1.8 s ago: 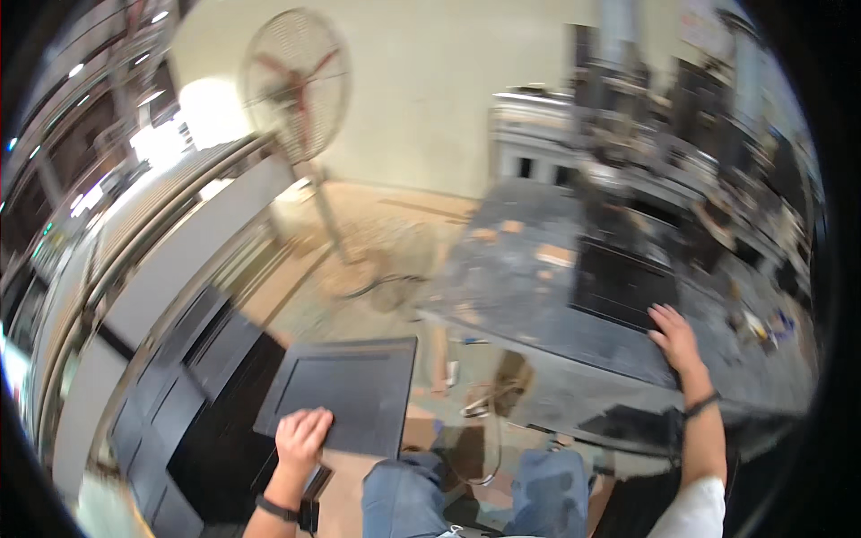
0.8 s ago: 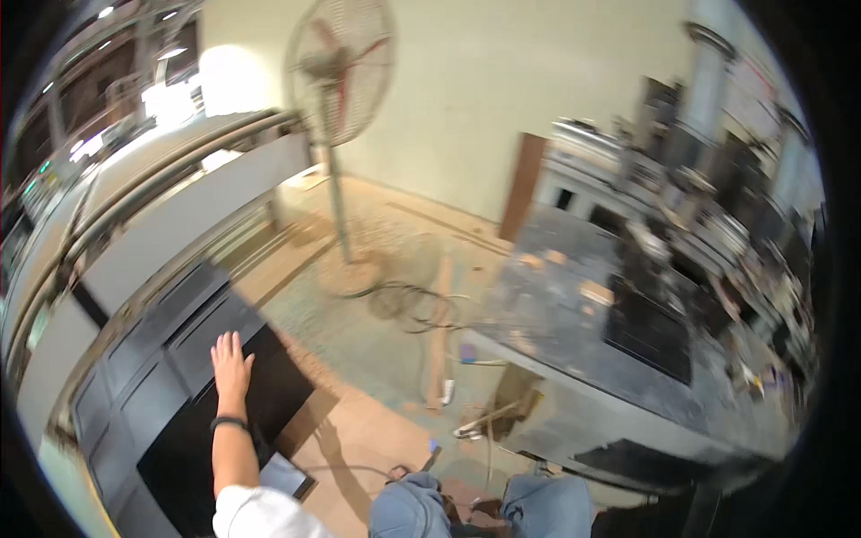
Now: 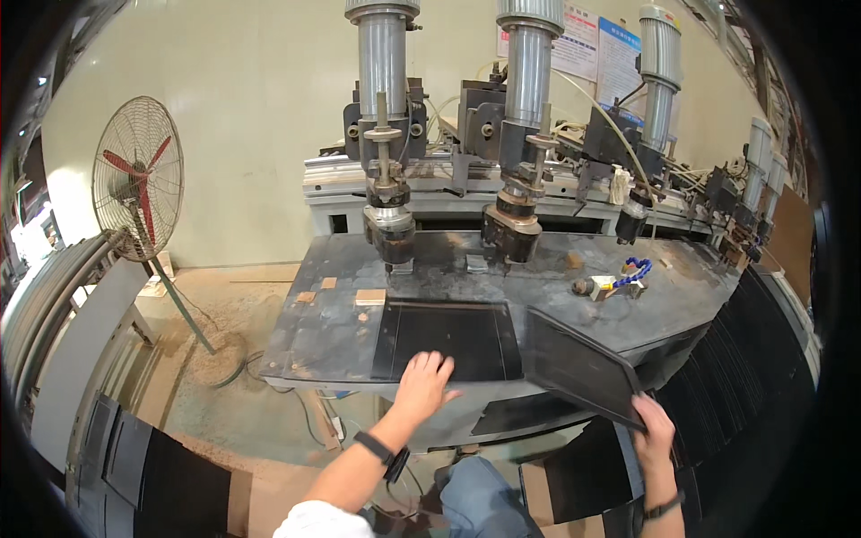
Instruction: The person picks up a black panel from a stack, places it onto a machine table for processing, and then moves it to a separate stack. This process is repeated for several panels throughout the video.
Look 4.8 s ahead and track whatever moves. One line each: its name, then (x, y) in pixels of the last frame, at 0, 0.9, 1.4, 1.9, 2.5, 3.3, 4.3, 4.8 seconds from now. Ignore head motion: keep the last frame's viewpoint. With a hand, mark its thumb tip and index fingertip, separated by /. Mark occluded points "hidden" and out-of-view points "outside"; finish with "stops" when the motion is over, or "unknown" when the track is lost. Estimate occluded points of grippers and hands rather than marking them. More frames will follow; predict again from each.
black panel: (447, 340) (170, 473) (127, 458) (121, 471) stops
black panel: (581, 366) (445, 304) (444, 305) (444, 305) (446, 328) outside outside outside
black panel: hidden hidden hidden (645, 428) (578, 377) (473, 275) (499, 275) (442, 302)
black panel: hidden hidden hidden hidden hidden hidden (657, 431) (631, 435)
left hand: (451, 389)/(446, 362) (188, 502)/(181, 486) (157, 473)/(135, 459) (180, 449)/(165, 426) (463, 377)/(450, 346) outside outside (450, 346)/(435, 316)
right hand: (635, 424)/(635, 404) (516, 325)/(508, 306) (593, 371)/(598, 355) (626, 477)/(654, 451) (630, 422)/(627, 402) (513, 302)/(505, 289) (668, 417)/(691, 390) (634, 477)/(642, 461)

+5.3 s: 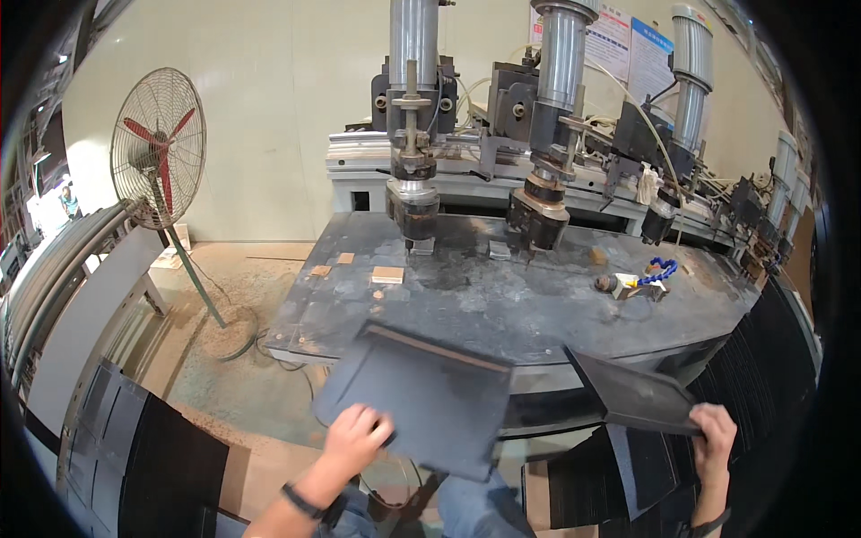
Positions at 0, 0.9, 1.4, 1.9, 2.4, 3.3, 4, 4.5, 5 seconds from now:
black panel: (420, 398) outside outside (213, 530) (213, 530) hidden hidden hidden hidden
black panel: (635, 393) (441, 292) (455, 290) (455, 290) (464, 289) outside outside outside (223, 534)
black panel: (643, 465) hidden hidden (634, 443) (654, 386) (458, 281) (470, 291) (470, 291) (428, 352)
black panel: hidden hidden hidden hidden (642, 462) hidden hidden (641, 452) (542, 346)
left hand: (380, 434)/(386, 422) outside outside (254, 460)/(239, 442) (480, 332)/(458, 302) outside outside (391, 381)/(388, 352) (449, 407)/(446, 376)
right hand: (698, 433)/(697, 415) (533, 294)/(526, 279) (660, 318)/(657, 297) (626, 484)/(647, 459) (671, 456)/(680, 433) (529, 298)/(520, 284) (669, 378)/(679, 362) (627, 492)/(640, 477) (608, 376)/(593, 357)

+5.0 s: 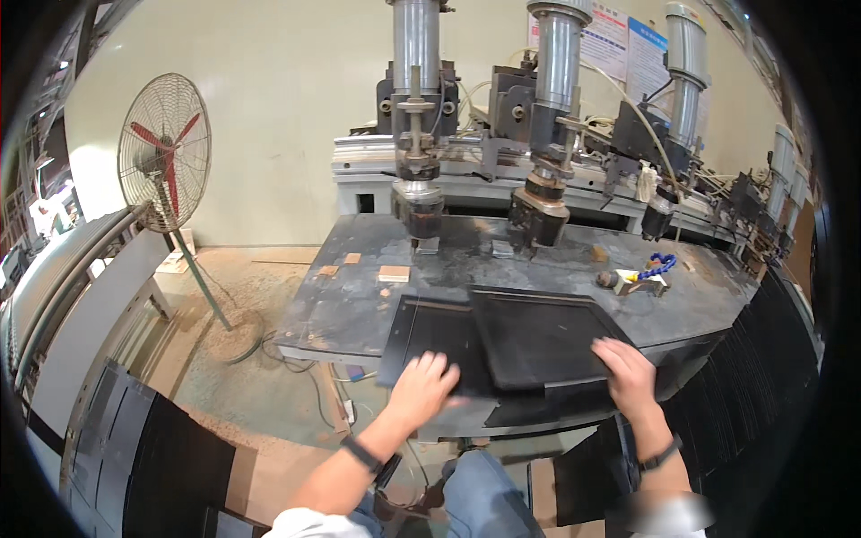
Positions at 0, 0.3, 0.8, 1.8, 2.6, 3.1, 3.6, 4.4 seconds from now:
black panel: (437, 346) (309, 462) (217, 535) hidden hidden (219, 536) hidden hidden
black panel: (549, 338) (483, 287) (480, 273) (472, 286) (455, 360) outside outside hidden
black panel: hidden hidden hidden hidden (617, 369) (477, 282) (495, 266) (481, 284)
left hand: (458, 400)/(455, 370) (287, 507)/(292, 490) outside (267, 453)/(253, 431) (436, 398)/(449, 376) outside outside (250, 465)/(228, 447)
right hand: (614, 367)/(599, 348) (516, 327)/(515, 304) (533, 293)/(524, 277) (578, 379)/(601, 345) (664, 428)/(663, 407) (526, 315)/(520, 295) (552, 288)/(541, 272) (608, 444)/(641, 418)

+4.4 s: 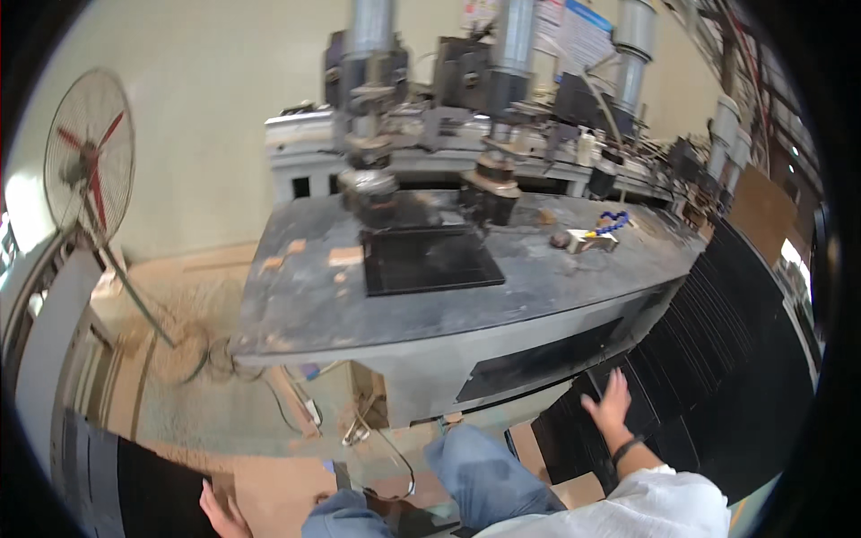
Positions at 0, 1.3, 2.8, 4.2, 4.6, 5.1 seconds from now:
black panel: (429, 261) outside hidden hidden hidden hidden
black panel: hidden (428, 249) (420, 261) outside stops
black panel: hidden hidden (663, 356) (424, 261) (434, 262) (424, 264)
left hand: (235, 498)/(207, 482) outside (448, 302)/(415, 272) outside (262, 460)/(250, 441) (451, 311)/(422, 278)
right hand: (585, 399)/(613, 370) (484, 271)/(474, 254) (673, 409)/(677, 388) (475, 286)/(471, 264) (508, 308)/(511, 277) (618, 442)/(624, 424)

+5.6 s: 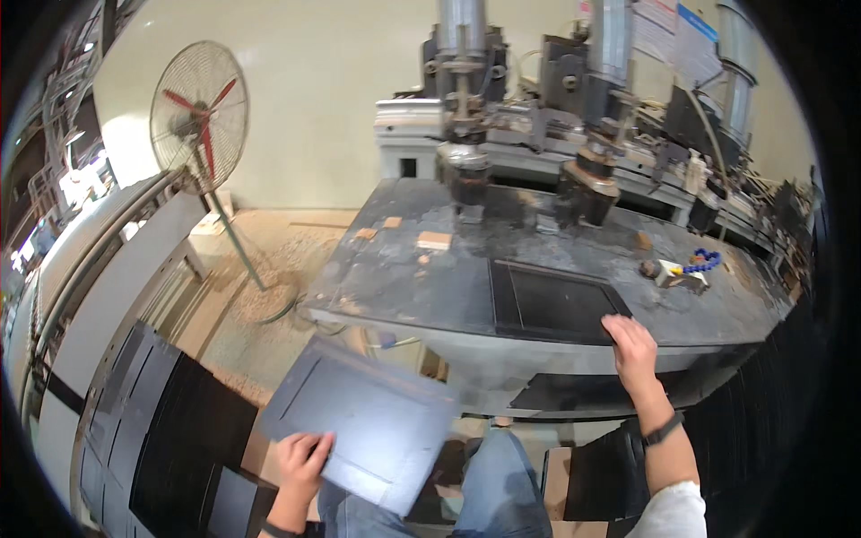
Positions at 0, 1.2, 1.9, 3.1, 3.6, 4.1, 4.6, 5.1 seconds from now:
black panel: (361, 422) (242, 484) hidden hidden hidden hidden hidden hidden
black panel: (558, 303) (526, 259) (523, 258) (221, 502) (227, 494) stops
black panel: hidden hidden (658, 460) (503, 252) (519, 258) (519, 258) (481, 342) (313, 448)
black panel: hidden hidden hidden hidden hidden (651, 460) (678, 393) (514, 261)
left hand: (326, 457)/(331, 440) (254, 507)/(238, 495) (508, 300)/(498, 267) (239, 526)/(227, 511) (238, 525)/(220, 513) (490, 311)/(487, 281) (439, 379)/(453, 357) (300, 485)/(297, 468)
right hand: (622, 342)/(612, 325) (564, 296)/(568, 275) (637, 492)/(649, 472) (567, 277)/(564, 255) (685, 368)/(697, 347) (622, 489)/(640, 485) (670, 468)/(681, 446) (567, 304)/(564, 282)

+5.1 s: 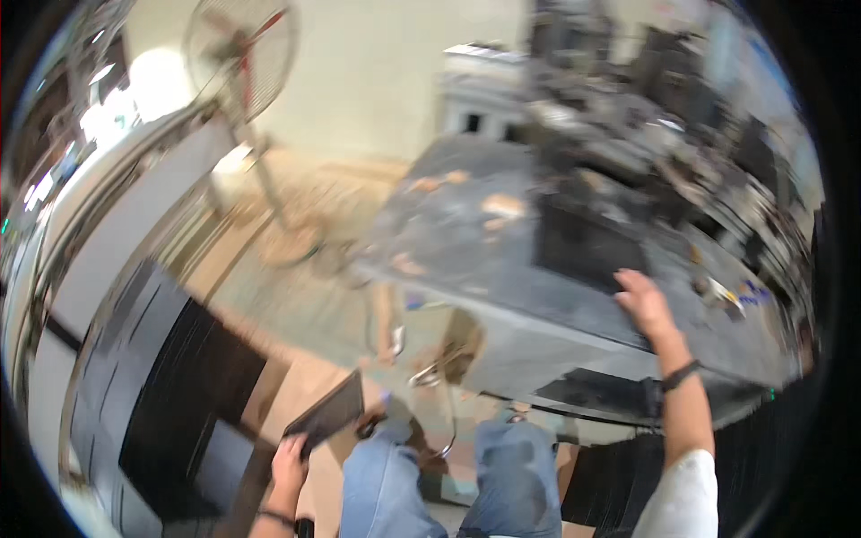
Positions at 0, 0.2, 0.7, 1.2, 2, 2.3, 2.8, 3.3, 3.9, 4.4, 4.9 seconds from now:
black panel: (326, 413) (302, 396) (279, 404) (299, 414) (280, 397) (280, 397) (280, 397) (280, 397) (280, 397) hidden hidden
black panel: (589, 246) (585, 238) (586, 242) (586, 242) (586, 242) (586, 242) (589, 242) (460, 398) (291, 399) (297, 411) (304, 375)
black panel: hidden hidden hidden hidden hidden (652, 485) (695, 460) (624, 271) (573, 237) (587, 244) (587, 244)
left hand: (307, 453)/(306, 434) (289, 421)/(287, 410) (289, 423)/(279, 406) (302, 423)/(286, 413) outside (307, 492)/(306, 485) (586, 301)/(580, 261) (406, 436)/(428, 420) (295, 424)/(293, 406) (299, 435)/(277, 418) (377, 358)/(377, 337)
right hand: (626, 303)/(626, 279) (640, 283)/(635, 263) (671, 280)/(671, 266) (671, 286)/(668, 272) (643, 463)/(665, 444) (599, 511)/(635, 498) (659, 523)/(672, 509) (649, 322)/(650, 301) (660, 289)/(656, 267) (729, 422)/(738, 412) (614, 504)/(641, 501)

